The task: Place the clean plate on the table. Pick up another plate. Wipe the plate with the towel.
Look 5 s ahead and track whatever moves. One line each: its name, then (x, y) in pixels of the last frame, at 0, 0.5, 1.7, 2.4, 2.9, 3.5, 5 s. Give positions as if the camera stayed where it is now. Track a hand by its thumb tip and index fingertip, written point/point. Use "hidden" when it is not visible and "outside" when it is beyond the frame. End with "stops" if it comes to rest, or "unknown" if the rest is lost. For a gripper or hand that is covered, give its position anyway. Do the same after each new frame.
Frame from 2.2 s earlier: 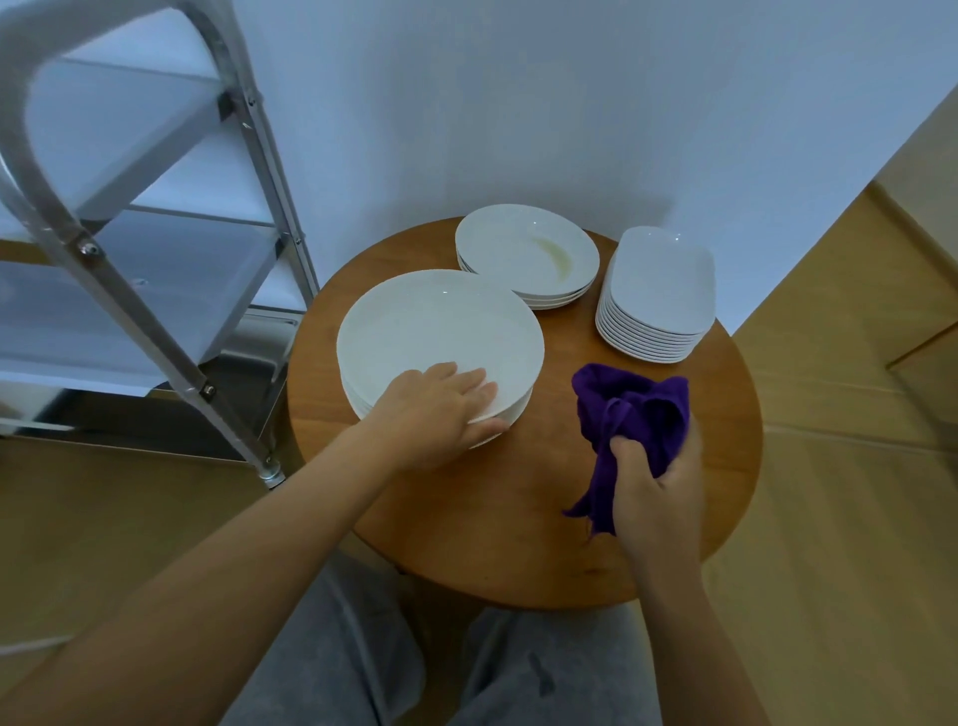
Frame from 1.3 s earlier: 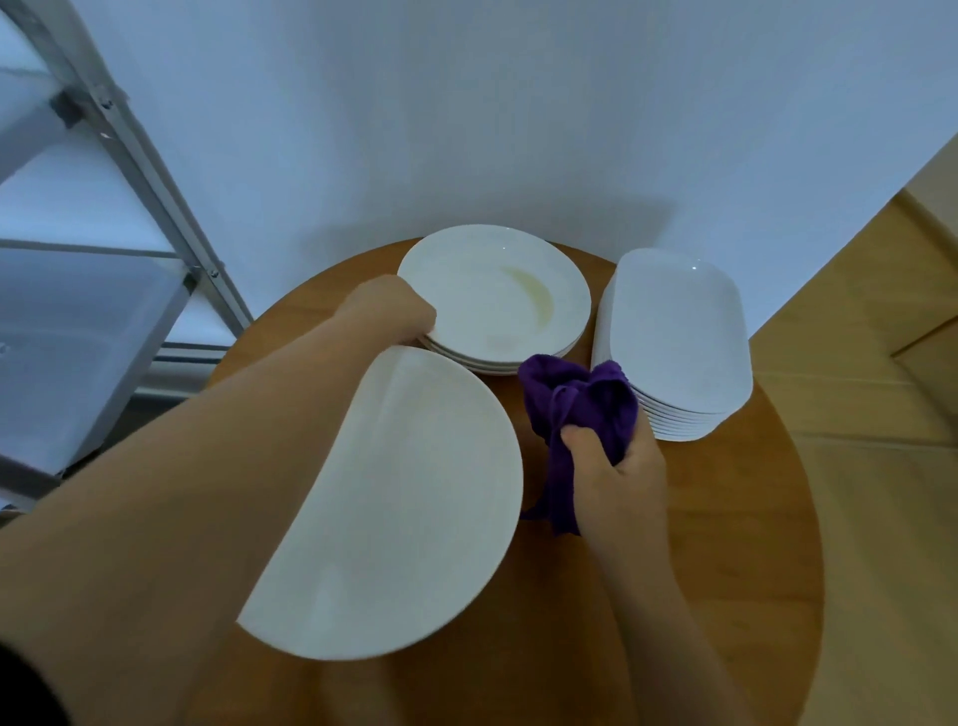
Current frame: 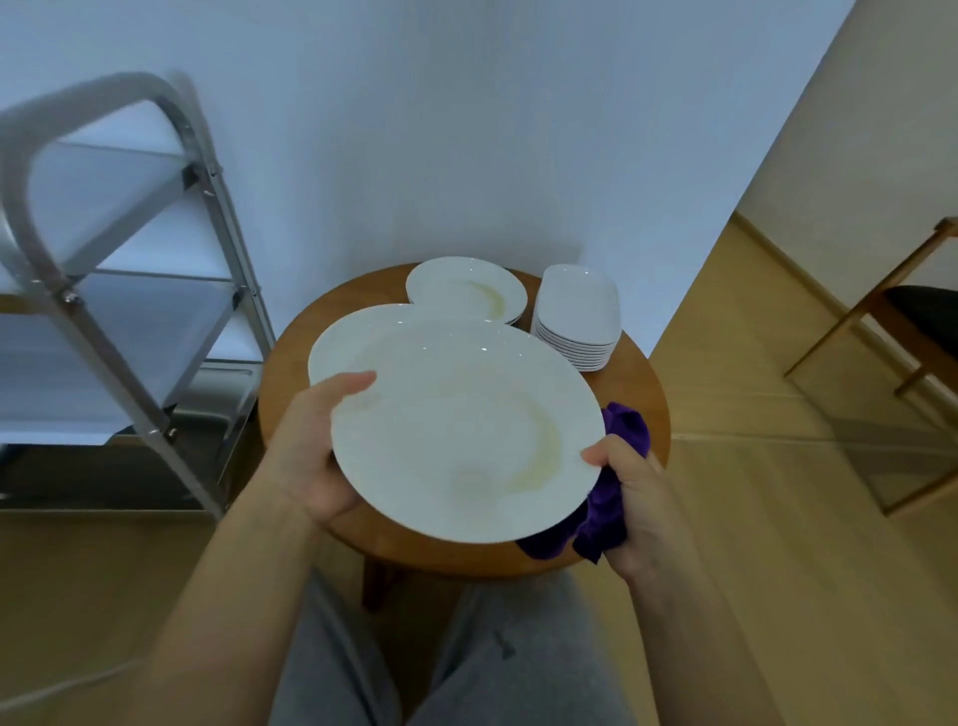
purple towel: (606, 501) (467, 577) (505, 501) (439, 587) (392, 520) (587, 475) (535, 434)
round white plate: (467, 430) (478, 474) (423, 512) (423, 496) (451, 501) (476, 425) (436, 371)
left hand: (387, 376)/(388, 359) (371, 448)/(400, 433) (312, 490)/(343, 469) (300, 497)/(347, 484) (338, 486)/(390, 467) (373, 400)/(327, 379) (391, 416)/(365, 355)
right hand: (571, 455)/(569, 431) (475, 663)/(448, 543) (485, 532)/(490, 445) (426, 663)/(413, 570) (353, 607)/(369, 467) (495, 505)/(522, 431) (513, 404)/(566, 345)

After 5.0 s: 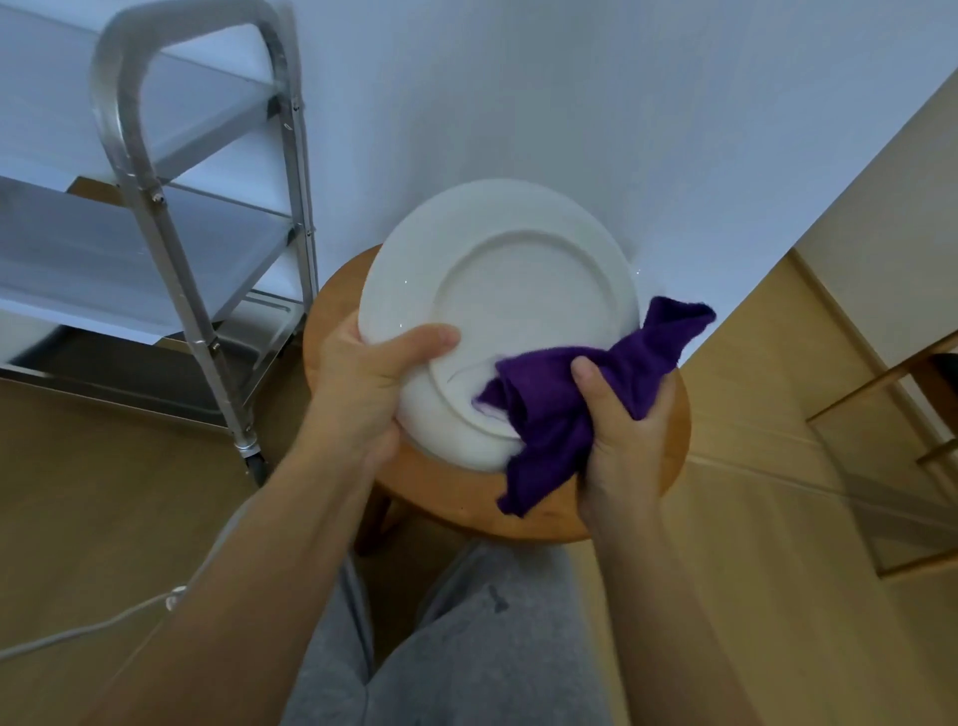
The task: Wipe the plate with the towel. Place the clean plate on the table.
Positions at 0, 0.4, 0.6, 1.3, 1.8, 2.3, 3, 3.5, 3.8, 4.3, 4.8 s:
purple towel: (576, 401) (604, 407) (575, 428) (486, 387) (522, 423) (569, 429) (549, 422) (553, 388) (553, 353) (555, 336) (562, 354)
round white plate: (498, 322) (494, 413) (484, 396) (442, 377) (459, 388) (491, 266) (453, 311) stops
left hand: (457, 349)/(437, 293) (433, 346)/(455, 319) (417, 340)/(429, 319) (461, 382)/(468, 377) (421, 380)/(415, 352) (497, 323)/(473, 298) (479, 371)/(481, 330) (484, 287)/(462, 284) (477, 244)/(463, 250) (469, 275)/(454, 266) (470, 241)/(473, 236)
right hand: (565, 366)/(621, 326) (587, 357)/(599, 333) (575, 379)/(601, 354) (466, 343)/(511, 296) (518, 408)/(533, 370) (593, 369)/(596, 376) (562, 357)/(570, 367) (560, 333)/(567, 340) (559, 307)/(562, 315) (562, 294)/(563, 302) (578, 307)/(578, 315)

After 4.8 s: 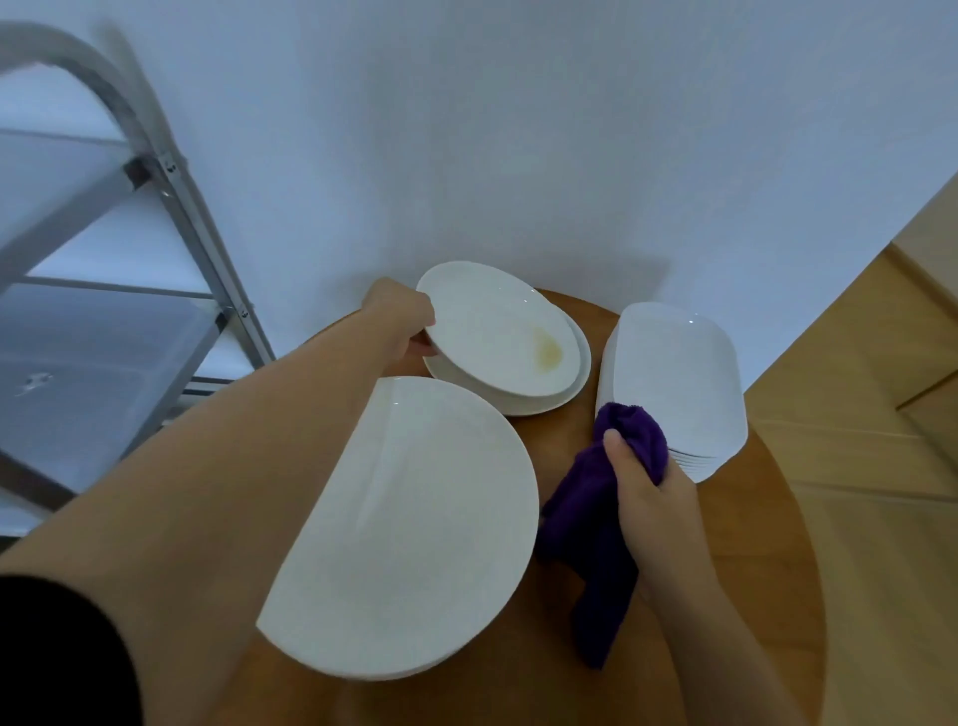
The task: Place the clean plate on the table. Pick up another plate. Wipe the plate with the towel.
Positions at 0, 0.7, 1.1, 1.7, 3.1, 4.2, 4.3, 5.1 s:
purple towel: (596, 516) outside outside outside hidden hidden hidden outside
round white plate: (498, 329) (597, 463) outside outside outside outside outside outside
left hand: (427, 325)/(430, 316) (430, 515)/(406, 463) outside outside outside unknown
right hand: (609, 426)/(612, 441) (756, 673)/(740, 530) outside outside unknown

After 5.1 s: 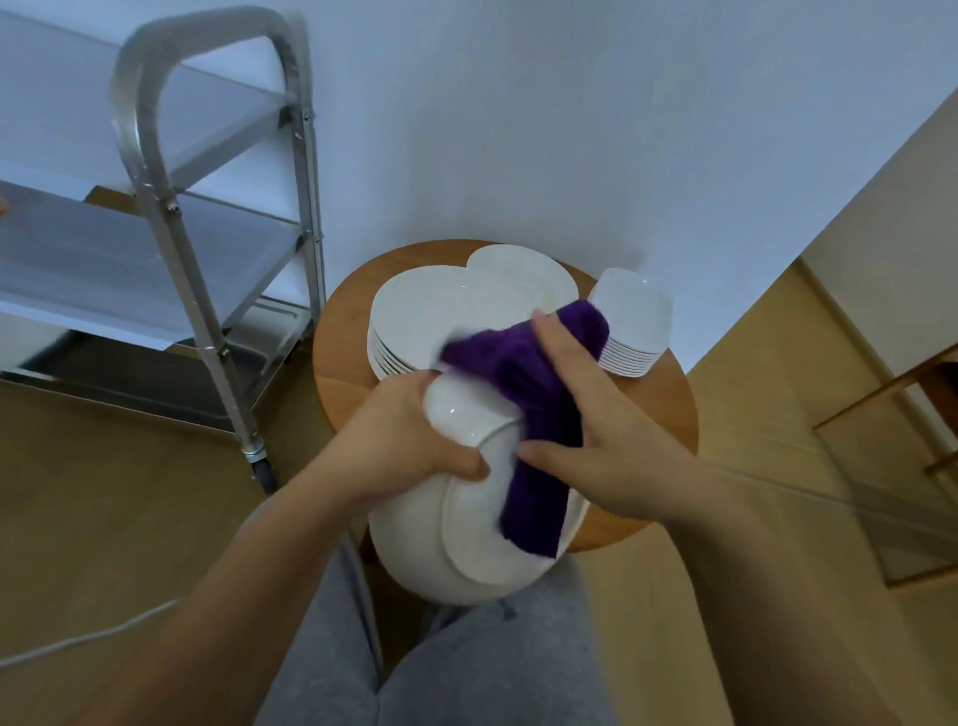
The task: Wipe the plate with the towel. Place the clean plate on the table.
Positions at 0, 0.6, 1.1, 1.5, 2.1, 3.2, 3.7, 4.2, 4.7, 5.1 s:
purple towel: (539, 392) (616, 416) (614, 424) (591, 441) (562, 427) (573, 391) (583, 390) (566, 394) (576, 337) (576, 332)
round white plate: (479, 486) (503, 440) (520, 424) (495, 434) (509, 429) (477, 268) (461, 313) stops
left hand: (488, 467)/(477, 400) (471, 449)/(452, 356) (420, 349)/(471, 342) (422, 356)/(454, 344) (494, 420)/(522, 420) (488, 281)/(476, 284) (502, 357)/(517, 333) (512, 359)/(496, 357) (476, 261)/(465, 265) (482, 276)/(477, 276)
right hand: (514, 446)/(511, 321) (593, 421)/(620, 353) (619, 390)/(632, 355) (600, 423)/(609, 389) (553, 368)/(577, 348) (590, 365)/(583, 370) (599, 371)/(594, 371) (582, 375)/(581, 371) (584, 326)/(583, 319) (580, 324)/(584, 318)

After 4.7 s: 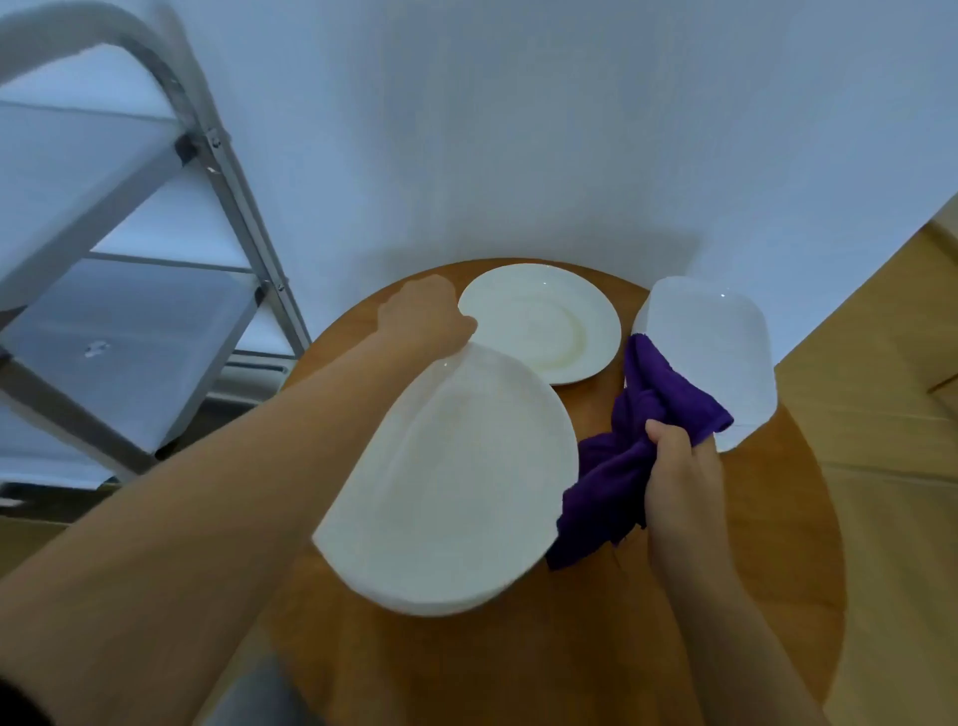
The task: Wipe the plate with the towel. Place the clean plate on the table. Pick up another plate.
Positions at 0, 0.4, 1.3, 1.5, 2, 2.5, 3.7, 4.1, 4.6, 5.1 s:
purple towel: (632, 442) (629, 415) (706, 482) (700, 612) outside outside outside outside outside outside
round white plate: (539, 322) (540, 324) (562, 274) (575, 426) outside outside outside outside outside outside
left hand: (463, 320)/(447, 329) (479, 323)/(474, 320) (456, 313)/(463, 294) (436, 464)/(438, 437) (369, 701)/(401, 667) (316, 704)/(401, 689) outside/(342, 711) outside/(382, 687) outside/(461, 705) outside
right hand: (643, 419)/(641, 412) (633, 399)/(638, 392) (742, 383)/(747, 368) (712, 504)/(740, 477) outside outside outside outside outside outside/(608, 607)

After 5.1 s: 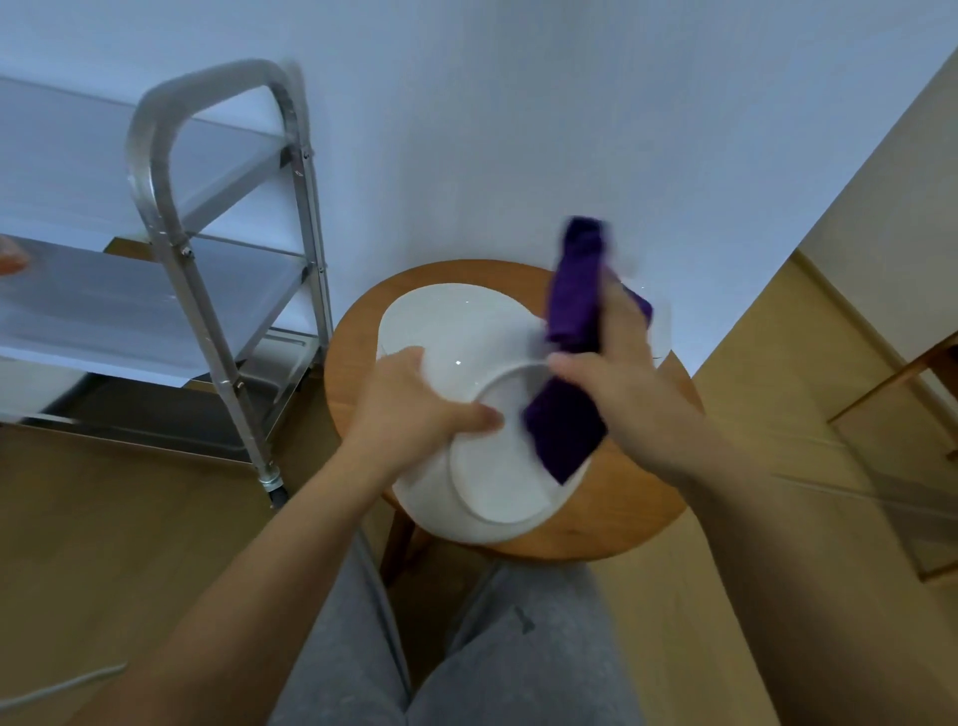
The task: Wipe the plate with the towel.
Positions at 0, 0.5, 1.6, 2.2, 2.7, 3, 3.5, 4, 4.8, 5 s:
purple towel: (576, 337) (552, 398) (606, 349) (550, 408) (501, 333) (481, 384) (584, 410) (571, 402) (523, 437) (511, 438)
round white plate: (491, 431) (498, 442) (513, 398) (490, 370) (480, 426) (454, 390) (440, 299) (475, 342) (461, 334) (461, 334)
left hand: (503, 409)/(457, 372) (504, 448)/(481, 378) (460, 335)/(475, 320) (480, 381)/(456, 347) (465, 363)/(470, 347) (432, 339)/(447, 354) (450, 282)/(439, 303) (509, 374)/(514, 353) (416, 354)/(363, 365) (425, 348)/(390, 355)
right hand: (542, 360)/(555, 278) (525, 450)/(519, 309) (598, 353)/(621, 316) (543, 391)/(586, 388) (486, 352)/(498, 312) (446, 436)/(470, 374) (567, 413)/(595, 380) (570, 385)/(588, 368) (519, 375)/(519, 418) (510, 365)/(514, 406)

